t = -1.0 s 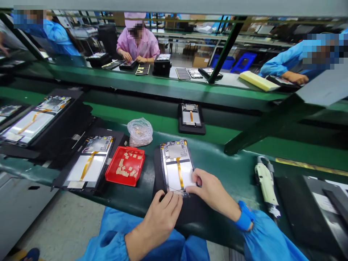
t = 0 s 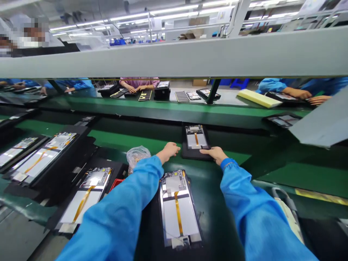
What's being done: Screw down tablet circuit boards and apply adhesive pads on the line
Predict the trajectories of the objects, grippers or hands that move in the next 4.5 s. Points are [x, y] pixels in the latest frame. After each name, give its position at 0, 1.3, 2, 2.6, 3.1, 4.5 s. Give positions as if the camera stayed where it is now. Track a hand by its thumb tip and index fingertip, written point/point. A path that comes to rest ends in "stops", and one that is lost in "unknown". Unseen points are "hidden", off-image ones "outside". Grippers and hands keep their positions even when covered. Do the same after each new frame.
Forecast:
open tablet on black foam pad: [196, 138] [174, 203] stops
small black strip: hidden hidden [161, 231] [160, 231] [158, 231] [185, 231]
left hand: [184, 148]/[182, 147] [157, 216]/[153, 215] [157, 239]/[163, 240] [154, 242]/[161, 244] [150, 246]/[159, 247] [124, 206]/[122, 208]
right hand: [204, 146]/[204, 147] [183, 252]/[178, 239] [162, 243]/[166, 245] [158, 242]/[160, 252] [157, 245]/[158, 250] [192, 238]/[194, 246]

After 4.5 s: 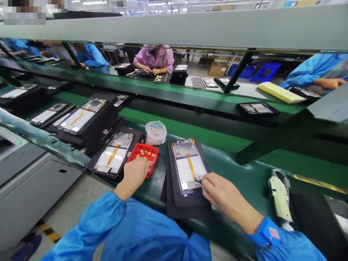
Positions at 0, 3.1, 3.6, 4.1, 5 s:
cream electric screwdriver: [279, 197] hidden hidden [239, 112] [210, 109]
left hand: [147, 162]/[145, 164] [161, 135]/[159, 132] [163, 128]/[160, 129] [171, 127]/[168, 129] [183, 141]/[185, 141]

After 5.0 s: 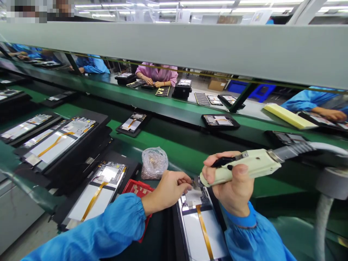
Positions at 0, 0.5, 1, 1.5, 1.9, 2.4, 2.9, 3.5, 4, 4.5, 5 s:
cream electric screwdriver: [242, 167] [244, 170] [245, 171] [239, 173] [228, 170] [217, 165] [239, 170] outside outside outside hidden
left hand: [190, 187]/[193, 187] [191, 187]/[195, 189] [189, 185]/[195, 187] [188, 184]/[195, 189] [187, 179]/[190, 182] [186, 170]/[185, 173] [190, 188]/[194, 191] [207, 248]/[212, 253] outside outside outside
right hand: [240, 163]/[224, 157] [241, 169]/[224, 160] [238, 172]/[223, 160] [229, 174]/[218, 162] [213, 170]/[209, 161] [202, 164]/[200, 158] [227, 168]/[218, 162] outside outside outside unknown

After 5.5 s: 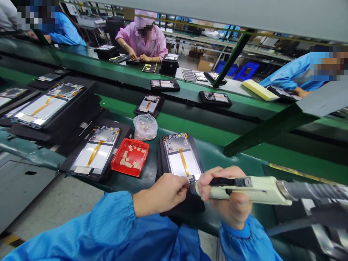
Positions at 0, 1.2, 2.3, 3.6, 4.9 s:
cream electric screwdriver: [245, 190] [220, 186] hidden [261, 191] [303, 189]
left hand: [181, 190]/[185, 194] [176, 171]/[175, 173] [178, 181]/[180, 185] [186, 184]/[185, 187] [174, 114]/[173, 116]
right hand: [244, 196]/[221, 176] [207, 191]/[200, 174] unknown

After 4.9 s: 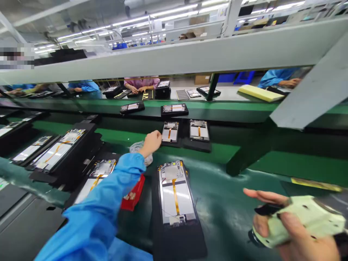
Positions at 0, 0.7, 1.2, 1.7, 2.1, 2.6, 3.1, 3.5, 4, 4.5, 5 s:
cream electric screwdriver: [302, 221] [182, 141] [175, 139] [174, 141] [176, 144] [182, 186] [176, 229] [175, 228] [179, 225] [200, 244] [202, 247]
left hand: [164, 138]/[163, 139] [143, 154]/[143, 156] [142, 148]/[142, 154] [145, 148]/[145, 149] [164, 175]/[167, 177] [167, 201]/[171, 203] [161, 213]/[160, 213] [160, 210]/[159, 211] [166, 216]/[164, 221] [178, 234]/[177, 236] [178, 232]/[180, 234]
right hand: [281, 206]/[264, 192] [170, 142]/[172, 139] [166, 138]/[168, 138] [164, 142]/[166, 141] [173, 142]/[170, 142] [176, 186]/[172, 176] [165, 235]/[164, 213] [162, 234]/[162, 215] [169, 229]/[168, 213] [194, 247]/[185, 225] [193, 252]/[185, 226]

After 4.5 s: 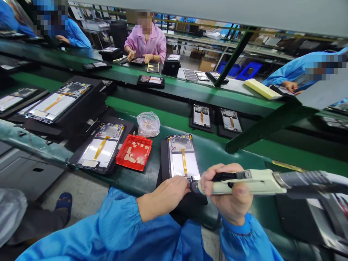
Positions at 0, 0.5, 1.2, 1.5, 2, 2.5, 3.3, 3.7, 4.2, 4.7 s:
open tablet on black foam pad: [183, 159] [183, 159] [183, 159] [183, 159] [183, 159] [183, 159] [183, 159] [183, 159] [190, 158] [185, 106]
cream electric screwdriver: [244, 183] [243, 185] [248, 185] [241, 185] [224, 179] [218, 187] [251, 186] [270, 178] [292, 175] [242, 144]
left hand: [189, 189]/[187, 191] [189, 188]/[189, 190] [190, 188]/[189, 189] [187, 188]/[193, 190] [180, 171]/[180, 172] [181, 179]/[183, 181] [191, 188]/[195, 190] [167, 163]/[159, 165] [181, 158]/[177, 159] [170, 103]/[168, 108]
right hand: [239, 184]/[223, 173] [235, 189]/[221, 174] [241, 188]/[225, 173] [232, 190]/[219, 174] [211, 181]/[207, 169] [205, 190]/[201, 177] [246, 187]/[230, 175] [262, 179]/[248, 166] [294, 173]/[273, 162] unknown

